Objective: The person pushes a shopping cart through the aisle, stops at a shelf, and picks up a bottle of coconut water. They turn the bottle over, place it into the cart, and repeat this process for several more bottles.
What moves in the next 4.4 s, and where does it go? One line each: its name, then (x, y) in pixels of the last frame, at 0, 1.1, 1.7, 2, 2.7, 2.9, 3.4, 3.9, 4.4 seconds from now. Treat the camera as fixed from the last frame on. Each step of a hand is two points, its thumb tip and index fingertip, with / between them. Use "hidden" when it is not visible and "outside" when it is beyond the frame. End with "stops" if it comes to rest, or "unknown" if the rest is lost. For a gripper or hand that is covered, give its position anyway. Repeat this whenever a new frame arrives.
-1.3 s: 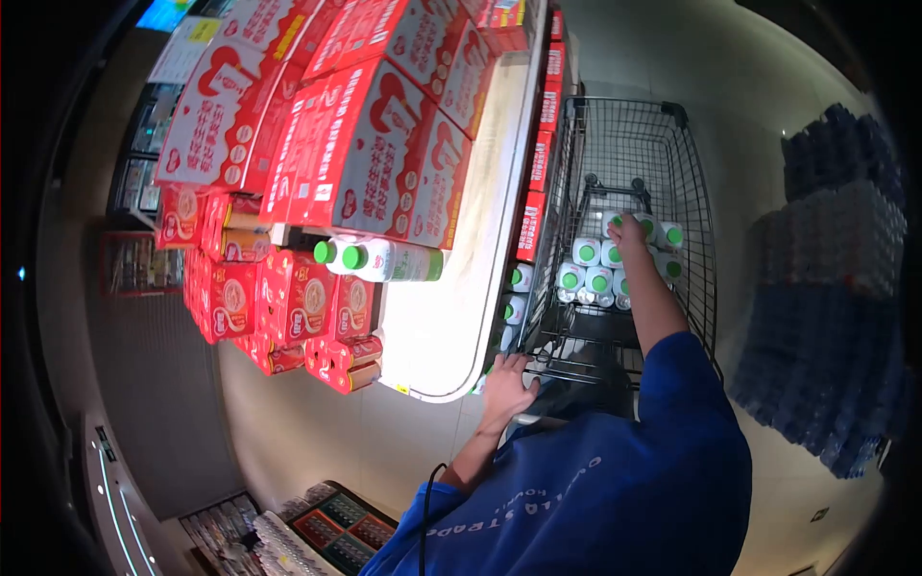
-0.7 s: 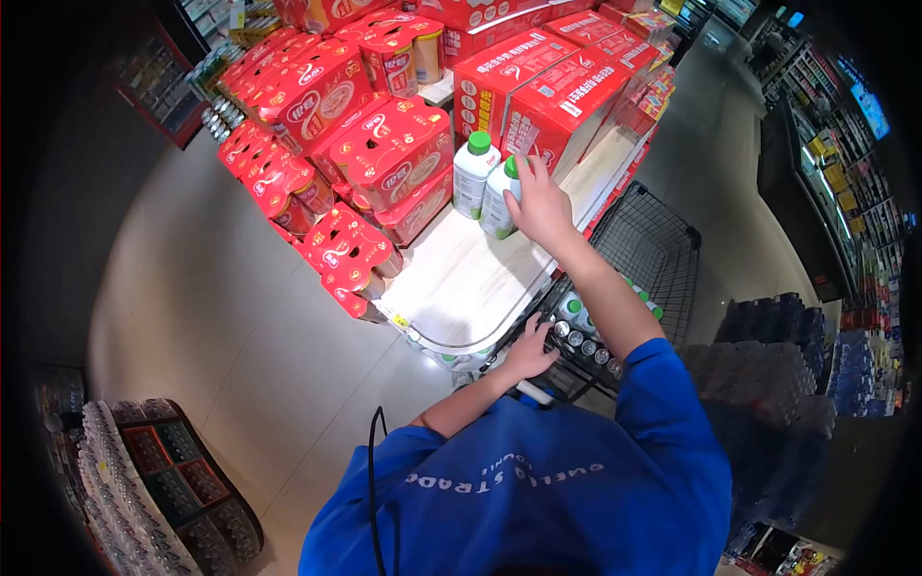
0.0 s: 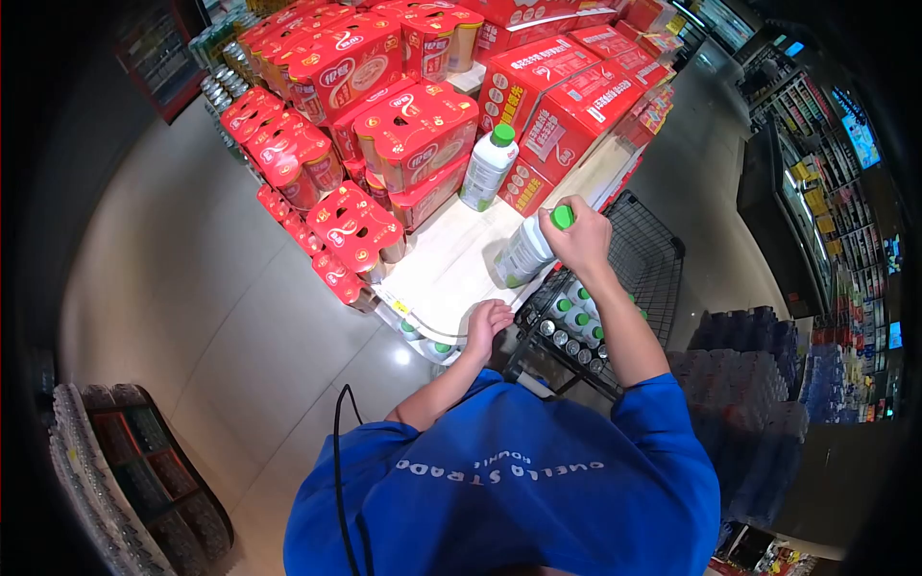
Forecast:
white coconut water bottle with green cap: (530, 246) (572, 338) (587, 361) (604, 350) (608, 271) (595, 272) (587, 275) (633, 258) (633, 258)
left hand: (489, 301)/(503, 301) (523, 305)/(551, 306) (605, 299)/(595, 324) (600, 293)/(604, 298) (552, 341)/(542, 328) (552, 338)/(542, 329) (546, 341)/(536, 331) (557, 335)/(553, 311) (553, 318)/(544, 300)
right hand: (543, 214)/(563, 208) (639, 324)/(627, 326) (597, 407)/(578, 387) (629, 378)/(597, 374) (618, 275)/(591, 283) (600, 262)/(588, 270) (594, 272)/(588, 270) (639, 321)/(647, 317) (659, 397)/(665, 397)

